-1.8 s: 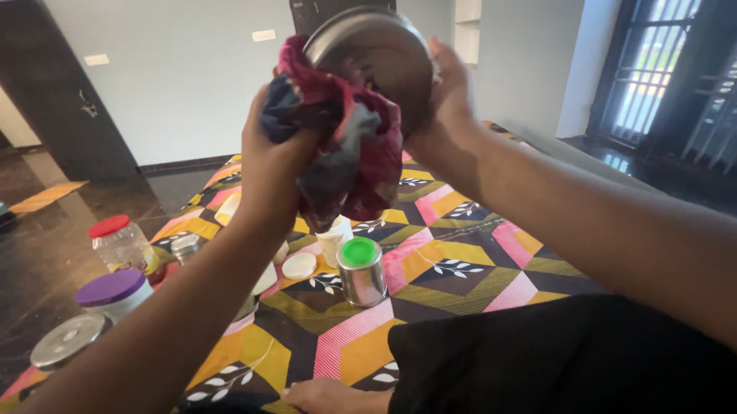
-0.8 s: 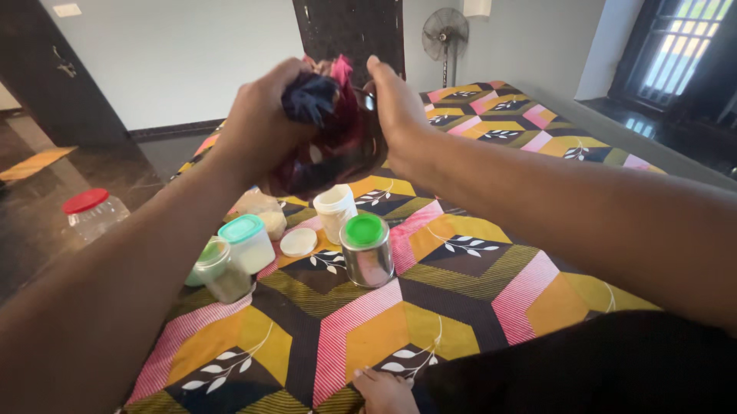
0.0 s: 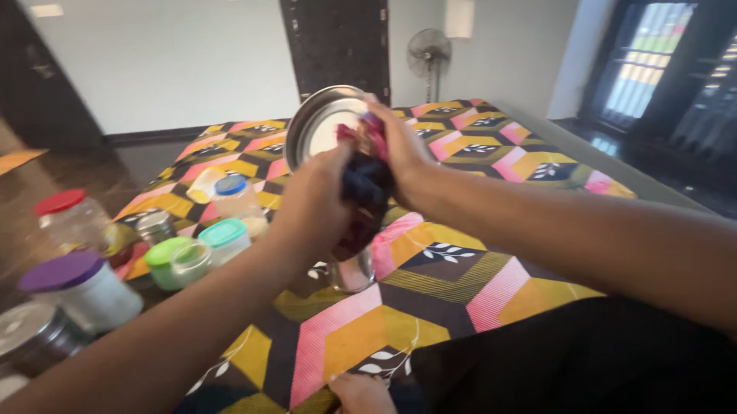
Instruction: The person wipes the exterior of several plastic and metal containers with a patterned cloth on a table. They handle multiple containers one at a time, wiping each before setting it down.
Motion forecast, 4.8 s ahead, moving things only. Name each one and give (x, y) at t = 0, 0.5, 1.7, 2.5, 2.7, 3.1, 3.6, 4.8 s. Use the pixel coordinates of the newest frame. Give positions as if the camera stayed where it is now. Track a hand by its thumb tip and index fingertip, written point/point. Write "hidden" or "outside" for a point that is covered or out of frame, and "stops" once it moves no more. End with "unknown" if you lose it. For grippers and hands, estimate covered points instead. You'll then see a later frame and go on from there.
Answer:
red and navy patterned cloth: (363, 190) (339, 199) (344, 203) (372, 230) (344, 233) (389, 176) (336, 85) (304, 206)
round steel lid: (332, 131) (359, 143) (350, 147) (343, 151) (354, 169) (348, 89) outside (337, 136)
left hand: (355, 191)/(360, 146) (299, 210)/(326, 184) (298, 225)/(335, 194) (333, 237)/(357, 204) (317, 234)/(337, 222) (350, 172)/(364, 134) (274, 107)/(333, 39) (269, 166)/(279, 151)
right hand: (367, 83)/(359, 116) (394, 98)/(380, 124) (383, 133)/(359, 95) (379, 151)/(353, 92) (388, 161)/(347, 117) (378, 90)/(377, 46) outside (358, 129)/(358, 126)

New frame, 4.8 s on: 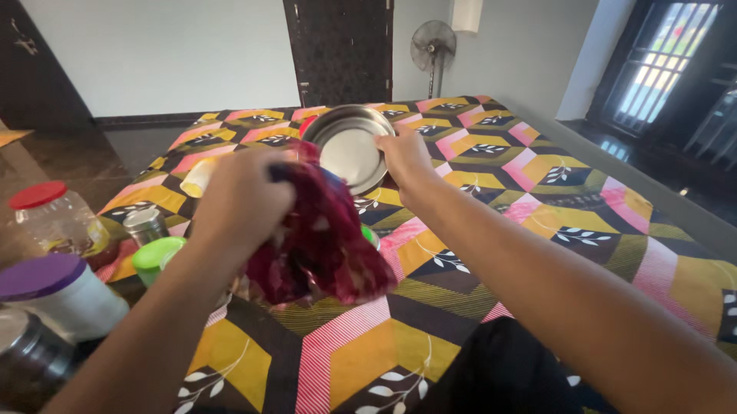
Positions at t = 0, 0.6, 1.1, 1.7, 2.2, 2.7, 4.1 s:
red and navy patterned cloth: (317, 236) (212, 280) (239, 287) (266, 299) (265, 299) (260, 314) (296, 230)
round steel lid: (349, 149) (262, 253) (275, 295) (287, 301) (292, 299) hidden (282, 260)
left hand: (275, 189)/(287, 170) (172, 270)/(171, 259) (219, 273)/(208, 263) (290, 304)/(278, 289) (294, 302)/(285, 282) (286, 320)/(284, 308) (295, 251)/(287, 233)
right hand: (375, 143)/(372, 138) (280, 247)/(270, 229) (289, 318)/(292, 282) (294, 320)/(304, 286) (290, 316)/(304, 278) (298, 324)/(304, 291) (299, 286)/(306, 288)

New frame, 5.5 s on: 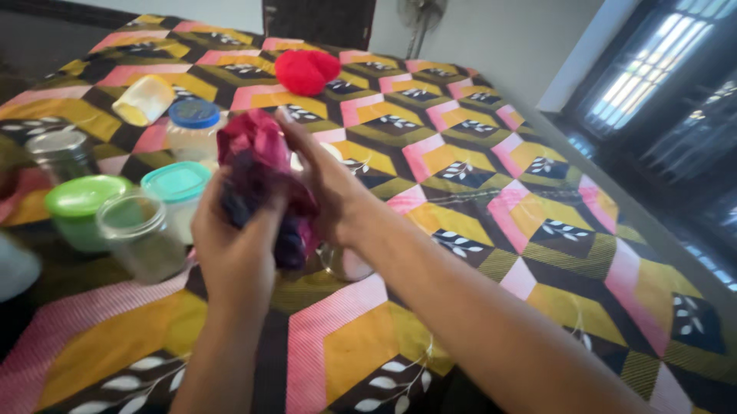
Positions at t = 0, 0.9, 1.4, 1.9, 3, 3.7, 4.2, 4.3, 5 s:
red and navy patterned cloth: (263, 184) (112, 210) (162, 213) (203, 210) (299, 213) (29, 235) (134, 223) (150, 224) (210, 277)
round steel lid: (297, 190) (211, 313) stops
plastic container with teal lid: (179, 195) (179, 195) (207, 180) (261, 205) (266, 240) stops
dark green screw lid: (359, 218) (359, 218) (359, 218) (359, 218) (359, 218) (359, 218) (359, 218) (359, 218) (276, 194)
left hand: (277, 189)/(264, 172) (15, 233)/(46, 210) (90, 226)/(110, 205) (145, 211)/(148, 199) (268, 218)/(259, 194) (0, 238)/outside (103, 217)/(72, 209) (114, 219)/(86, 207) (216, 207)/(175, 175)
right hand: (289, 122)/(264, 151) (209, 298)/(207, 283) (170, 182)/(170, 196) (262, 208)/(261, 206) (322, 188)/(310, 191) (199, 197)/(198, 191) (240, 184)/(247, 177) (259, 187)/(268, 166) (271, 169)/(278, 172)

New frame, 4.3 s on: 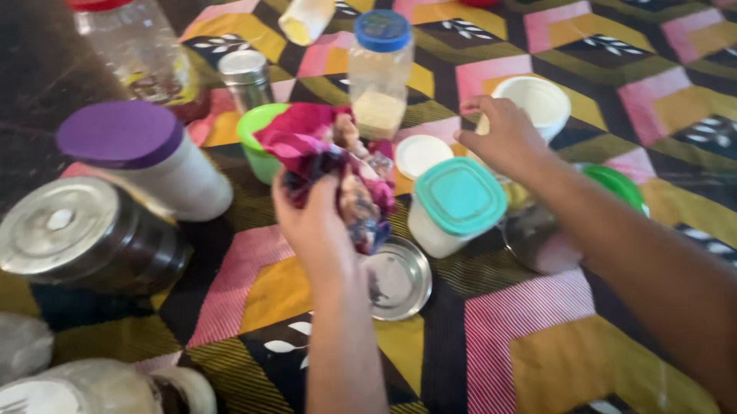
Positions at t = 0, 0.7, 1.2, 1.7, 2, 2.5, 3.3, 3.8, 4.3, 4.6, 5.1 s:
red and navy patterned cloth: (334, 167) (384, 240) stops
dark green screw lid: (614, 190) (527, 156) (184, 176) (225, 145) (344, 153) outside outside (716, 107) (710, 110) (678, 122) outside
clear jar of green powder: (329, 179) (329, 179) (319, 182) (329, 148) (521, 119) (650, 188) (631, 175) (622, 168) (617, 165) (594, 172) outside
left hand: (327, 171)/(295, 149) (479, 181)/(417, 120) (197, 160)/(165, 150) (218, 161)/(199, 123) (373, 150)/(328, 86) outside outside outside outside/(736, 91) outside outside
right hand: (461, 134)/(472, 106) (568, 125)/(537, 125) (311, 192)/(306, 124) (339, 192)/(363, 172) (570, 157)/(609, 124) (718, 189)/outside (698, 153)/outside (693, 175)/outside (674, 204)/(705, 161) (632, 227)/(669, 187) outside

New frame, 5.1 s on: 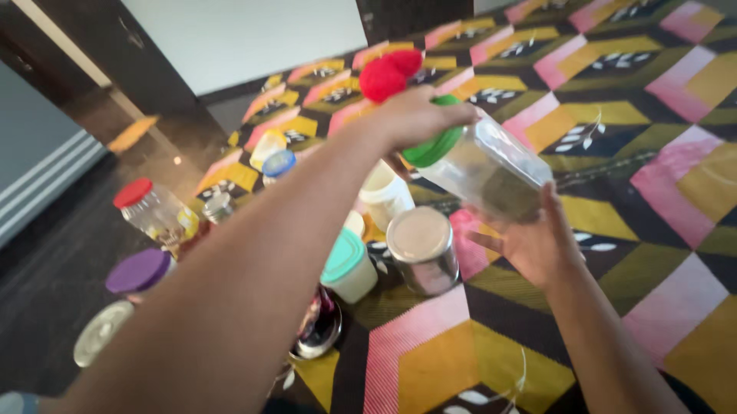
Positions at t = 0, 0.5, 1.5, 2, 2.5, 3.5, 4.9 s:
red and navy patterned cloth: (313, 313) (313, 313) (313, 313) (313, 313) (313, 313) (313, 313) (302, 269)
dark green screw lid: (434, 132) hidden hidden (557, 89) (548, 147) (502, 186) (380, 239)
clear jar of green powder: (489, 170) (509, 170) (574, 187) (613, 179) (579, 203) (541, 227) (398, 284)
smooth steel canister: (424, 251) (424, 251) (424, 251) (424, 251) (435, 259) (468, 194) (459, 204)
left hand: (484, 112)/(447, 97) (502, 63)/(473, 85) (565, 89)/(556, 88) (584, 85)/(561, 93) (469, 240)/(431, 187) (474, 207)/(472, 169) (280, 269)/(279, 257)
right hand: (548, 187)/(497, 174) (569, 200)/(565, 166) (701, 195)/(656, 167) (710, 194)/(673, 167) (650, 222)/(600, 211) (599, 231)/(571, 229) (413, 280)/(416, 285)

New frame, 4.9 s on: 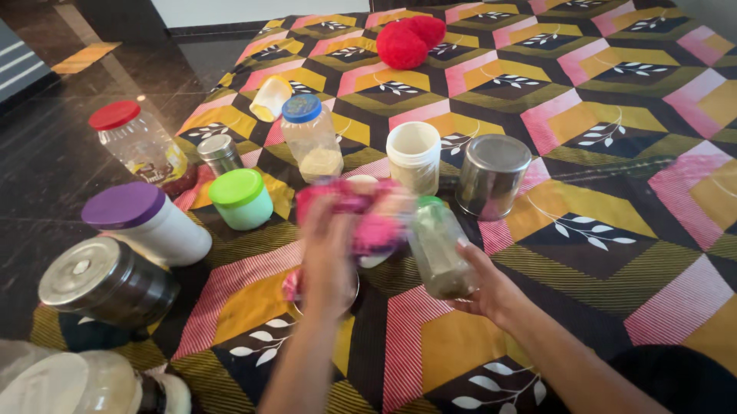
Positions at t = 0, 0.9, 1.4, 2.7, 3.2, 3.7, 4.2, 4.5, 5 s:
red and navy patterned cloth: (351, 224) (357, 253) (374, 261) (388, 256) (387, 253) (388, 253) (385, 254) (387, 253) (431, 234)
clear jar of green powder: (441, 251) (449, 254) (460, 259) (466, 240) (467, 241) (474, 240) (474, 244) (480, 230) (513, 218)
left hand: (349, 219)/(346, 206) (412, 243)/(410, 219) (439, 248)/(421, 229) (470, 260)/(466, 231) (462, 256)/(456, 228) (465, 256)/(454, 233) (460, 253)/(445, 230) (458, 256)/(458, 231) (476, 222)/(461, 203)
right hand: (465, 247)/(454, 254) (458, 277)/(450, 233) (478, 294)/(479, 238) (465, 264)/(471, 223) (464, 266)/(468, 222) (472, 260)/(480, 215) (477, 271)/(478, 222) (494, 255)/(494, 217) (494, 243)/(492, 189)

